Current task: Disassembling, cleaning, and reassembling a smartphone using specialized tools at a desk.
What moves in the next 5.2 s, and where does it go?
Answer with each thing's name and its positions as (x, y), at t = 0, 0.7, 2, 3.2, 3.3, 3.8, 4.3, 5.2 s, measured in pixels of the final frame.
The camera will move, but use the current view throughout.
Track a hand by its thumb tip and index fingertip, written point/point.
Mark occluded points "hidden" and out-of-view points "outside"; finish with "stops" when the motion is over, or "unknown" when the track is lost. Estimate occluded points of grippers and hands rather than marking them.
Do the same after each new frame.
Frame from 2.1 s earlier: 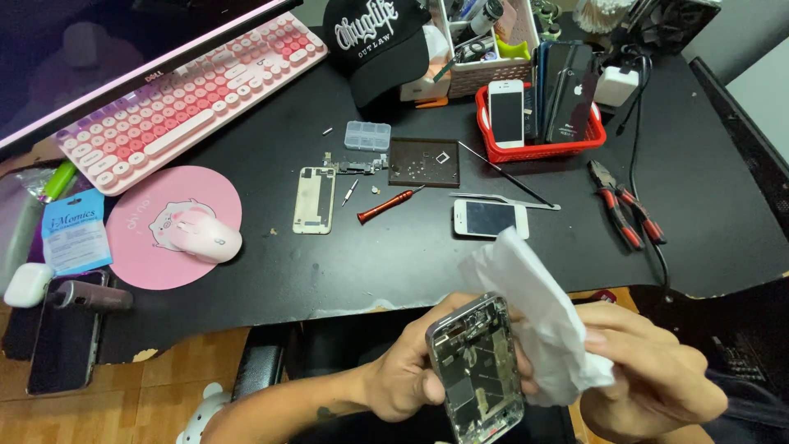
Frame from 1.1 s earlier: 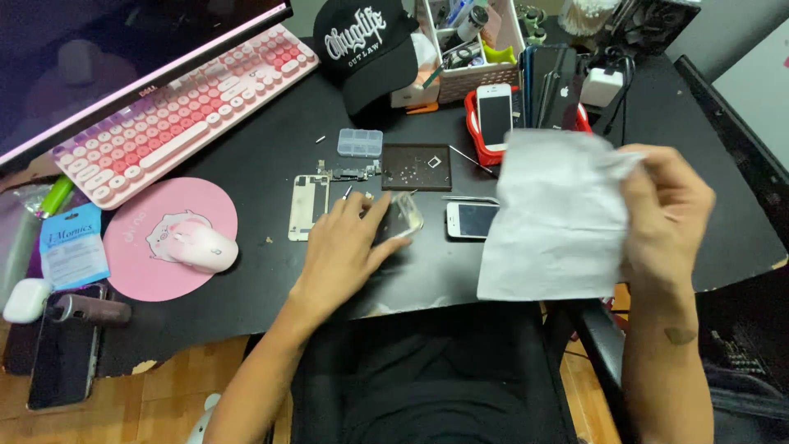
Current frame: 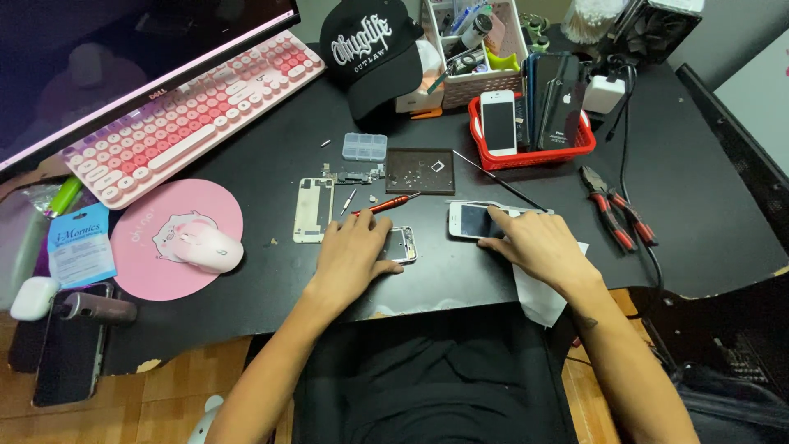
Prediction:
open metal phone chassis: (392, 244) (358, 247) stops
white tissue: (542, 294) (525, 299) (491, 293) (521, 263) (513, 277) (485, 309) stops
white phone screen panel: (483, 222) (461, 270) (448, 254) (464, 257) (463, 256) (442, 254) stops
left hand: (396, 269)/(386, 232) (441, 294)/(440, 246) (448, 284)/(430, 240) stops
right hand: (488, 244)/(491, 211) (468, 250)/(472, 252) (469, 254)/(460, 239) (508, 219)/(501, 214) (496, 232)/(489, 226) (451, 273)/(440, 273) (454, 272)/(446, 272) (453, 267)/(444, 264)

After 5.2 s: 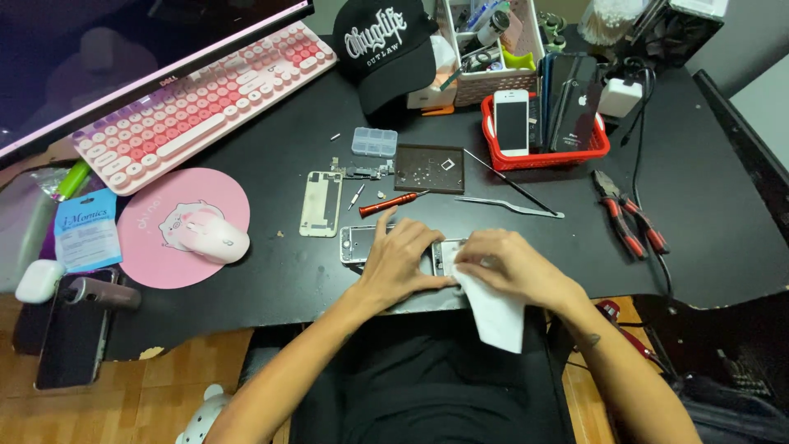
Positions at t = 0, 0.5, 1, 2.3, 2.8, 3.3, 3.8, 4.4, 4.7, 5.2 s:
white tissue: (496, 311) (495, 303) (485, 290) (538, 292) (569, 275) (537, 290) (535, 313) (530, 316) (539, 312) (510, 335)
white phone screen panel: (448, 255) (443, 257) (450, 258) (467, 260) stops
right hand: (460, 267)/(451, 264) (454, 264)/(450, 260) (472, 250)/(462, 249) (502, 253)/(498, 253) (537, 239)/(526, 233) (508, 257)/(506, 258) (512, 276)/(509, 276) (509, 274)/(507, 277) (517, 272)/(512, 273) (494, 300)/(490, 301)

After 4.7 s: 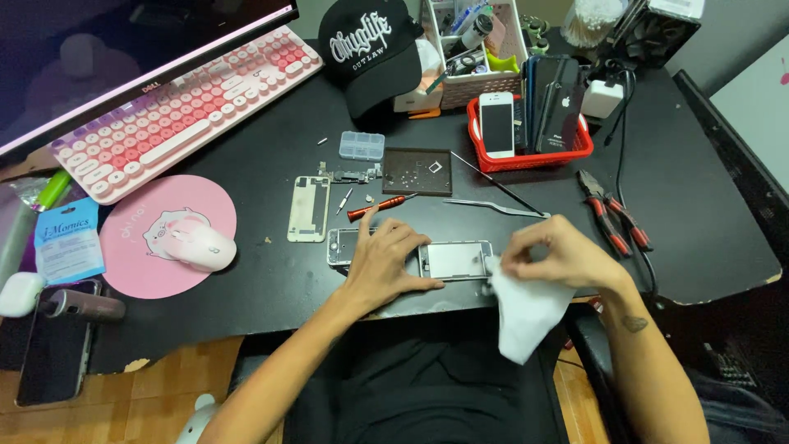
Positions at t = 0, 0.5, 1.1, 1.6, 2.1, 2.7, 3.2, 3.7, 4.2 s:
white tissue: (528, 311) (500, 334) (498, 216) (479, 251) (476, 254) (474, 252) (472, 245) (533, 188) (503, 224)
right hand: (505, 272)/(500, 273) (483, 300)/(480, 301) (512, 230)/(516, 219) (493, 268)/(485, 260) (494, 261)/(484, 253) (488, 260)/(480, 252) (488, 248)/(484, 245) (537, 193)/(536, 190) (514, 229)/(491, 196)

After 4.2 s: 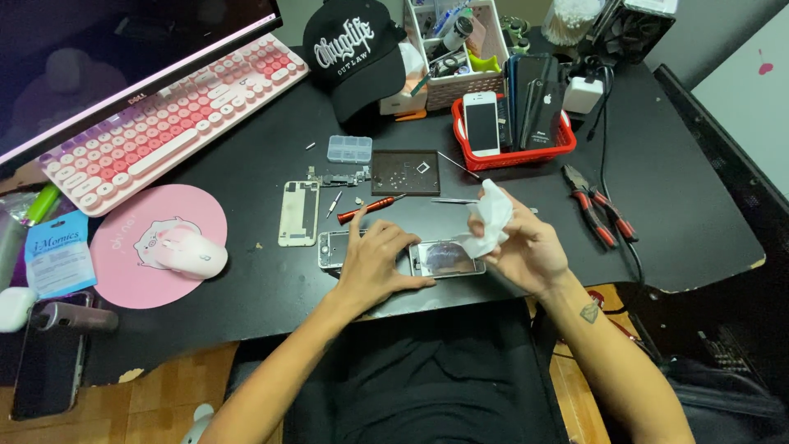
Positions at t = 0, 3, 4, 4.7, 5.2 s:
open metal phone chassis: (340, 249) (340, 249) (357, 239) (428, 257) (434, 279)
white tissue: (489, 220) (583, 158) stops
left hand: (433, 283)/(416, 243) (345, 196)/(349, 185) (361, 219)/(371, 208) (406, 225)/(425, 222) (406, 253)/(427, 278)
right hand: (499, 224)/(476, 193) outside (477, 208)/(481, 206) (454, 269)/(445, 268) (465, 284)/(469, 302)

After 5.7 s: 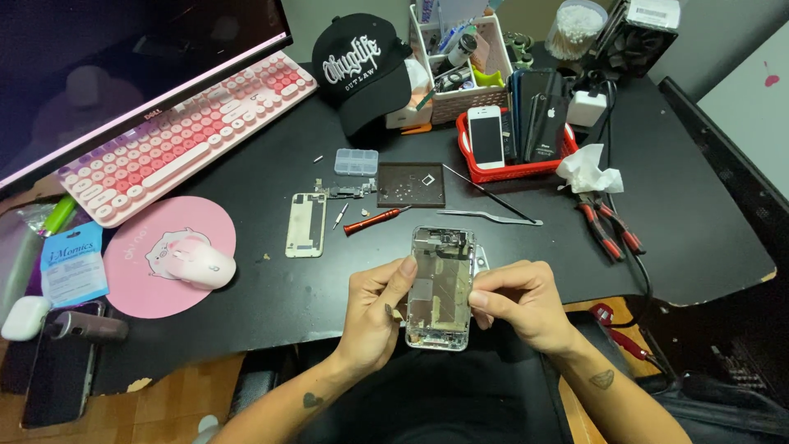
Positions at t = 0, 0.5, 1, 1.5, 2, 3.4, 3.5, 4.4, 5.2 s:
open metal phone chassis: (440, 289) (448, 292) (419, 236) (412, 268) (428, 298) (434, 340) (434, 340) (455, 300) (408, 276)
silver tweezers: (489, 217) (489, 217) (473, 212) (484, 214) (459, 256) (467, 277) (466, 277) (494, 291) (464, 306)
left hand: (412, 262)/(431, 291) (443, 289)/(443, 254) (422, 236)/(408, 219) (425, 248)/(423, 222) (441, 265)/(446, 242) (462, 335)/(457, 282) (461, 335)/(458, 281) (379, 236)/(453, 230) (364, 247)/(438, 226)
right hand: (470, 296)/(470, 311) (457, 261)/(449, 275) (479, 223)/(484, 212) (485, 218)/(479, 212) (493, 253)/(479, 253) (490, 274)/(486, 269) (490, 277)/(485, 271) (482, 314)/(478, 255) (481, 309)/(498, 299)

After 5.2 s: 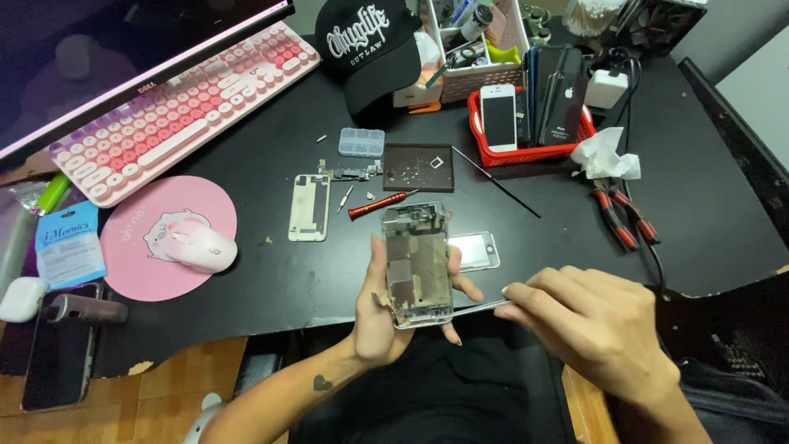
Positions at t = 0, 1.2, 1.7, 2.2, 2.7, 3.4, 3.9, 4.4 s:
open metal phone chassis: (418, 266) (413, 264) (413, 267) (411, 268) (416, 274) (418, 280) (419, 283) (383, 269)
silver tweezers: (486, 306) (485, 304) (486, 307) (484, 309) (489, 319) (489, 326) (485, 326) (480, 320)
left hand: (373, 236)/(451, 214) (367, 239)/(447, 236) (367, 244)/(451, 237) (363, 242)/(444, 236) (362, 245)/(441, 217) (365, 253)/(458, 245) (371, 254)/(457, 252) (361, 300)/(390, 205)
right hand: (496, 305)/(515, 294) (486, 305)/(516, 296) (489, 308)/(516, 297) (486, 309)/(514, 300) (499, 319)/(512, 298) (499, 328)/(515, 301) (495, 328)/(507, 301) (509, 321)/(507, 305)

